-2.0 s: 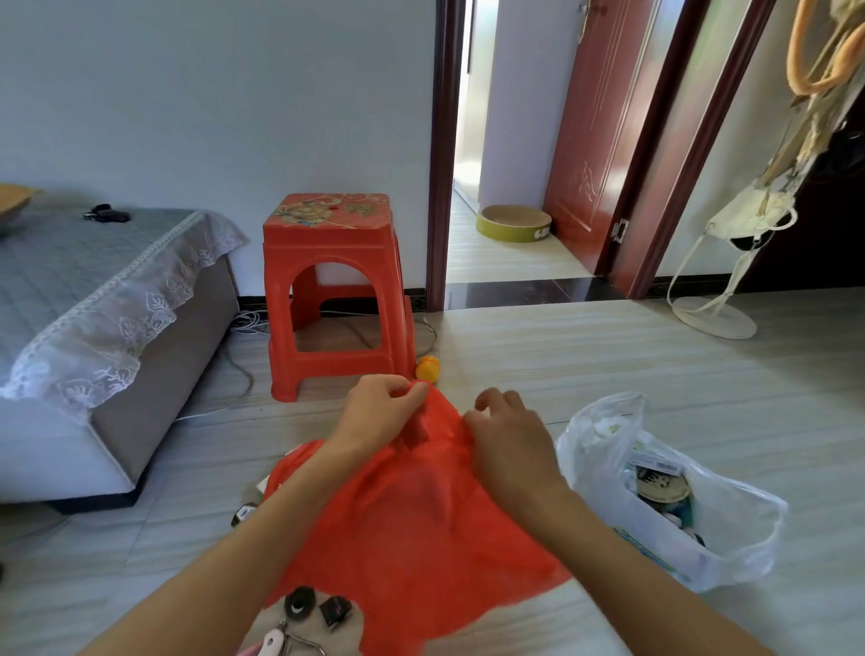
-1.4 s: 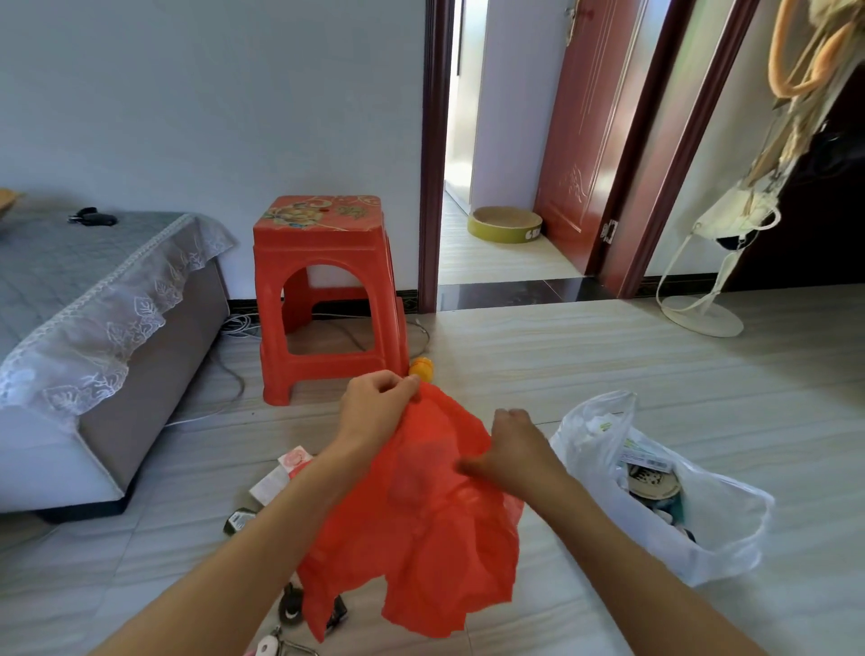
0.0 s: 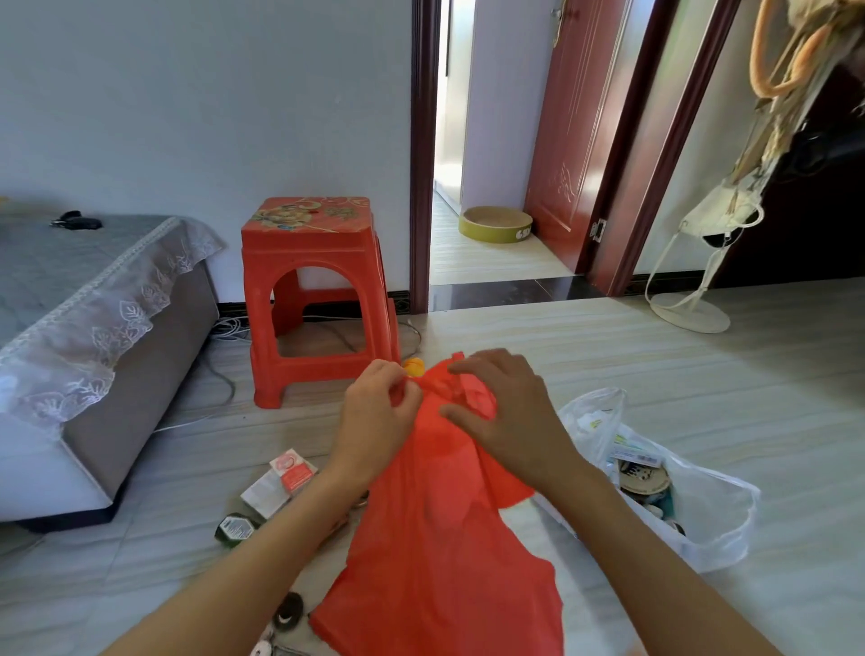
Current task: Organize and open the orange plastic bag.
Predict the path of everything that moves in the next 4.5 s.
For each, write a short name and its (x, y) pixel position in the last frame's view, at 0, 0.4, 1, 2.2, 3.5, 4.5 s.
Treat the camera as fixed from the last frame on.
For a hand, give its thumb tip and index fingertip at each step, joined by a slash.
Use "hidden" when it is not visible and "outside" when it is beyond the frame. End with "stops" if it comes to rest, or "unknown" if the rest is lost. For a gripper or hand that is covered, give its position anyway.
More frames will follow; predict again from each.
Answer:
orange plastic bag: (439, 527) (395, 509) (417, 548) (444, 504) (388, 506) (410, 546)
left hand: (407, 380)/(408, 393) (373, 360)/(355, 388) (444, 429)/(447, 405) (343, 366)/(351, 385) (316, 398)/(317, 415) (420, 434)/(422, 397)
right hand: (441, 397)/(442, 376) (429, 422)/(441, 353) (453, 413)/(445, 426) (510, 395)/(506, 402) (516, 413)/(509, 409) (481, 387)/(486, 375)

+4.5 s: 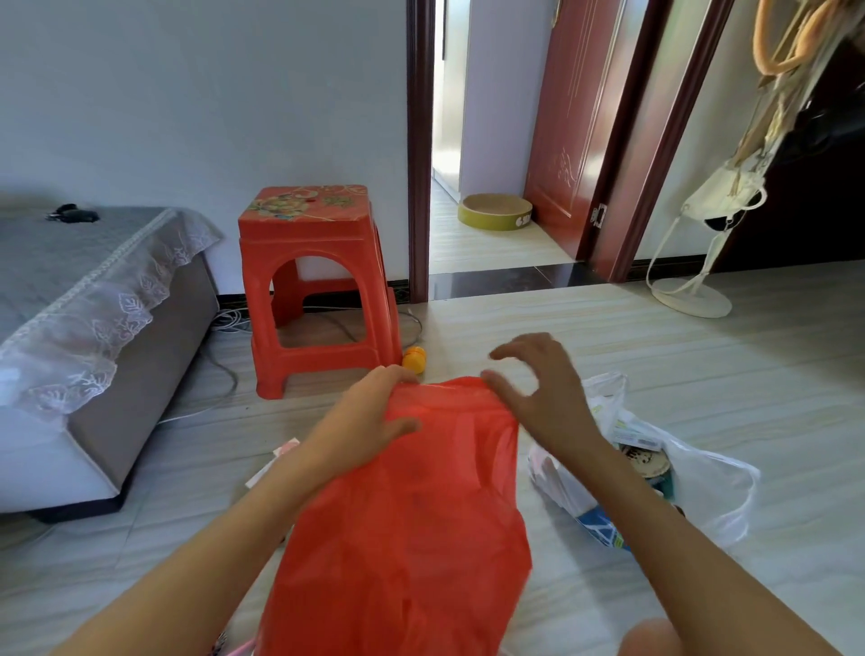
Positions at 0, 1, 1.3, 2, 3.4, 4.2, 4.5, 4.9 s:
orange plastic bag: (412, 527) (494, 558) (503, 572) (473, 532) (505, 538) (525, 534) (518, 519) (520, 507)
left hand: (421, 419)/(422, 382) (453, 419)/(458, 438) (447, 474)/(461, 480) (420, 419)/(427, 417) (439, 481)/(442, 481) (528, 565)/(535, 552) (492, 587)/(486, 578) (432, 579)/(453, 546)
right hand: (481, 371)/(486, 359) (520, 414)/(533, 402) (533, 463)/(529, 453) (551, 530)/(526, 483) (553, 532)/(591, 545) (541, 520)/(519, 455) (532, 500)/(509, 438) (500, 560)/(484, 501)

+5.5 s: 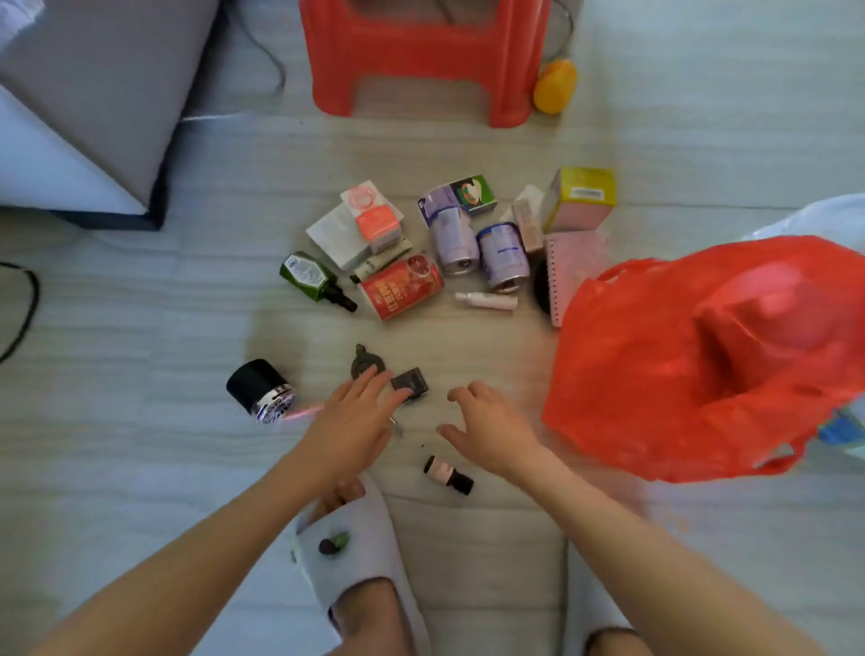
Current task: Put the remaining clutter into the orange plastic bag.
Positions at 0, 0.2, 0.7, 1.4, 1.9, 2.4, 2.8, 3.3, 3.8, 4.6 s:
small dark bottle with pink label: (447, 475) (442, 475) (598, 360) (680, 346) (617, 378) stops
small black square box: (411, 384) (411, 386) (514, 392) (687, 301) (676, 319) (614, 361) (569, 391) stops
small black round gadget: (366, 364) (366, 364) (432, 397) hidden hidden (558, 365) (545, 365) stops
black and chrome mini fan: (261, 390) (261, 390) (261, 390) (261, 390) (261, 390) (261, 390) (265, 394) (323, 366) (590, 378) (643, 384)
metal cuticle nippers: (369, 414) (369, 414) (369, 414) hidden hidden hidden (357, 416) (432, 398) (657, 379) hidden
left hand: (380, 438)/(402, 388) (403, 411)/(424, 370) (524, 405)/(525, 370) (716, 288)/(701, 275) (709, 327)/(712, 286) (442, 392)/(454, 355) (290, 416)/(256, 363) (345, 370)/(303, 327) (608, 373)/(595, 373) (336, 423)/(303, 391)
right hand: (438, 422)/(448, 390) (448, 487)/(455, 457) (594, 364)/(588, 375) (695, 346)/(690, 342) (748, 331)/(721, 326) (547, 355)/(552, 339) (364, 416)/(377, 391) (452, 390)/(450, 390) (674, 375)/(661, 366) (466, 365)/(468, 342)

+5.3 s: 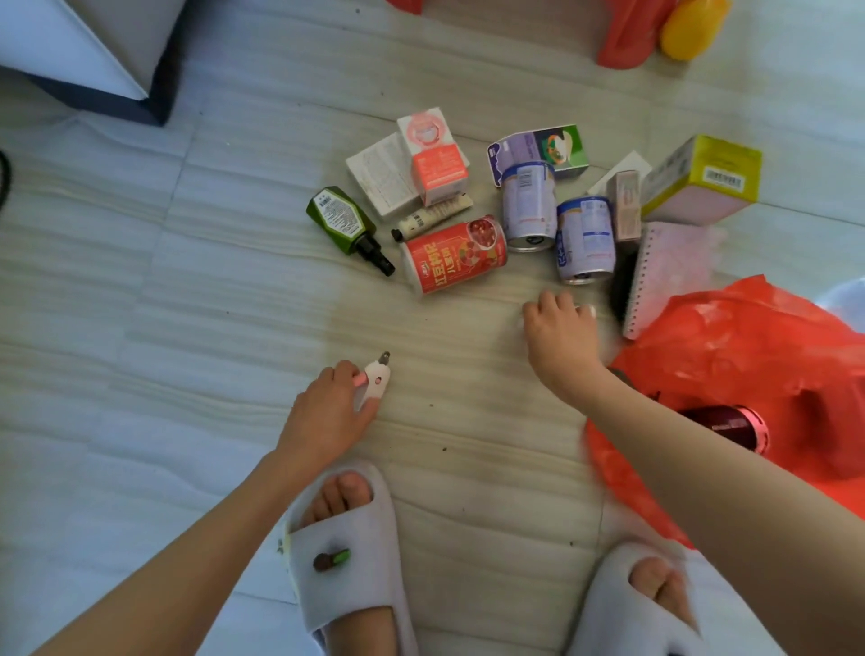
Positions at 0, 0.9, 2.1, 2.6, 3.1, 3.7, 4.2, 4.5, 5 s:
white folding tool with pink stick: (373, 384) (683, 436) hidden hidden (660, 417) stops
red drink can: (454, 254) (454, 254) (467, 266) (491, 302) (689, 416) (752, 360) (769, 363) (774, 365) (781, 372)
lavender drink can: (585, 239) (585, 239) (578, 244) (613, 330) (824, 473) (821, 441) (812, 441) (809, 433) (827, 432)
left hand: (375, 389)/(356, 375) (718, 447)/(708, 440) (451, 300)/(453, 229) (490, 347)/(466, 275) (719, 445)/(678, 373) (767, 391)/(811, 341) (786, 386)/(835, 331) (782, 379)/(836, 338) (787, 390)/(847, 354)
right hand: (543, 337)/(539, 321) (819, 447)/(801, 427) (556, 260)/(603, 265) (616, 327)/(653, 328) (801, 497)/outside (817, 459)/(858, 412) (822, 460)/(839, 403) (819, 454)/(836, 396) (840, 451)/(862, 404)

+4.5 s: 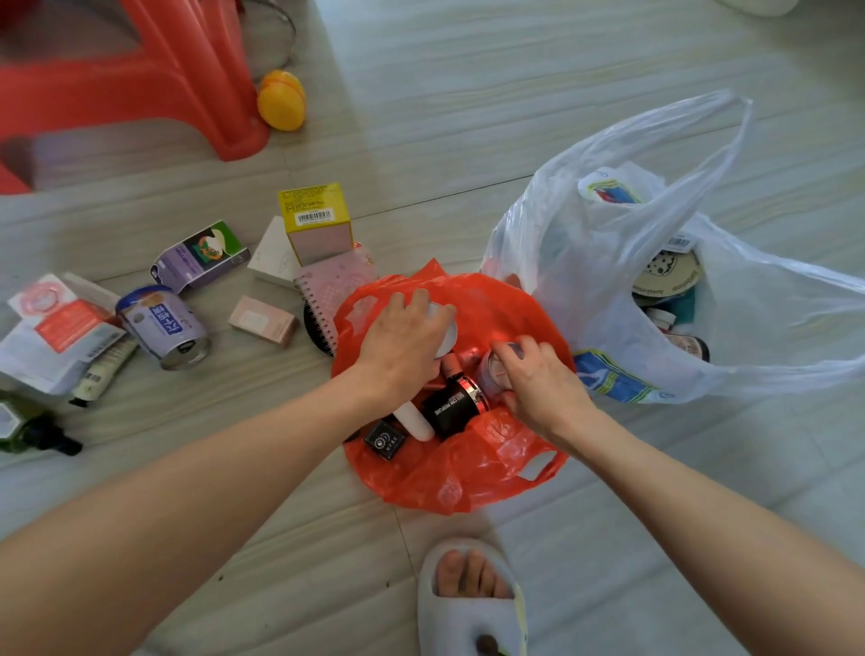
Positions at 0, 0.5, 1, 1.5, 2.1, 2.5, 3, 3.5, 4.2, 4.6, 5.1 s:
lavender drink can: (164, 326) (164, 326) (164, 326) (171, 329) (232, 387) (390, 402) (465, 377) (435, 373) (435, 373) (435, 373) hidden
small pale pink box: (262, 321) (262, 321) (262, 321) (250, 325) (357, 333) (504, 354) (502, 331) (493, 333) (481, 335) (481, 335) hidden
pink spiral notebook: (337, 288) (337, 288) (337, 288) (337, 288) (337, 288) (337, 288) (337, 288) (337, 288) (320, 318) (280, 305) (442, 336)
yellow carton: (315, 222) (315, 222) (315, 222) (315, 222) (315, 222) (315, 222) (315, 222) (315, 222) (312, 225) (404, 228) (512, 305)
left hand: (433, 349)/(449, 298) (439, 356)/(459, 306) (190, 383)/(185, 325) (187, 351)/(165, 300) (227, 384)/(235, 350) (407, 369)/(377, 381) (458, 364)/(425, 349) (341, 360)/(349, 339) (306, 331)/(301, 323) (256, 307)/(257, 299) (414, 329)/(407, 328)
right hand: (506, 385)/(493, 333) (506, 378)/(505, 332) (295, 359)/(285, 320) (272, 332)/(263, 313) (353, 355)/(358, 324) (506, 346)/(514, 330) (506, 347)/(505, 327) (432, 327)/(427, 307) (313, 240)/(317, 185) (405, 266)/(427, 193) (492, 336)/(542, 282)

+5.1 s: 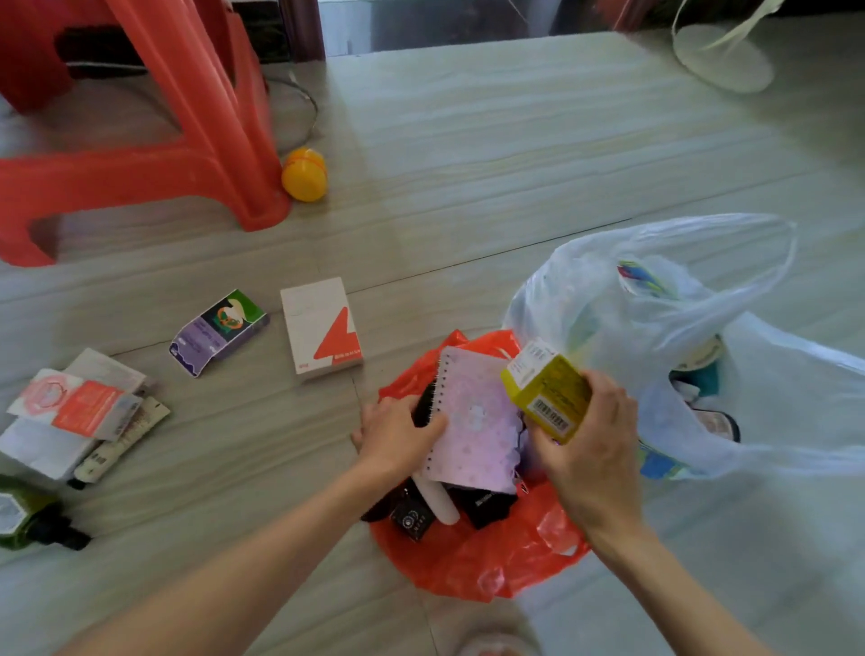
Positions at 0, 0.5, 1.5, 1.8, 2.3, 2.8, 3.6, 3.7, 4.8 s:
orange plastic bag: (480, 480) (487, 475) (480, 447) (459, 426) (459, 426) (459, 426) (459, 426) (459, 426) (486, 444)
pink spiral notebook: (474, 419) (478, 447) (478, 447) (478, 447) (478, 447) (478, 447) (478, 447) (478, 447) hidden
yellow carton: (547, 391) (500, 401) (449, 372) stops
purple and green carton: (218, 331) (218, 331) (218, 331) (218, 331) (235, 326) (179, 317) (454, 421) (460, 429) (463, 449)
white box with red triangle: (320, 326) (320, 326) (320, 326) (320, 326) (311, 318) (245, 220) (564, 423) (562, 438) (547, 447)
left hand: (445, 411)/(435, 406) (418, 379)/(425, 381) (353, 347)/(355, 328) (242, 376)/(245, 338) (233, 352)/(221, 322) (166, 322)/(156, 306) (473, 462)/(450, 401) (481, 475)/(461, 410) (525, 505)/(547, 462)
right hand: (527, 421)/(578, 370) (489, 449)/(499, 394) (457, 335)/(451, 313) (296, 253)/(315, 229) (288, 354)/(333, 302) (232, 264)/(294, 197) (536, 450)/(583, 402) (530, 456)/(575, 408) (634, 493)/(633, 493)

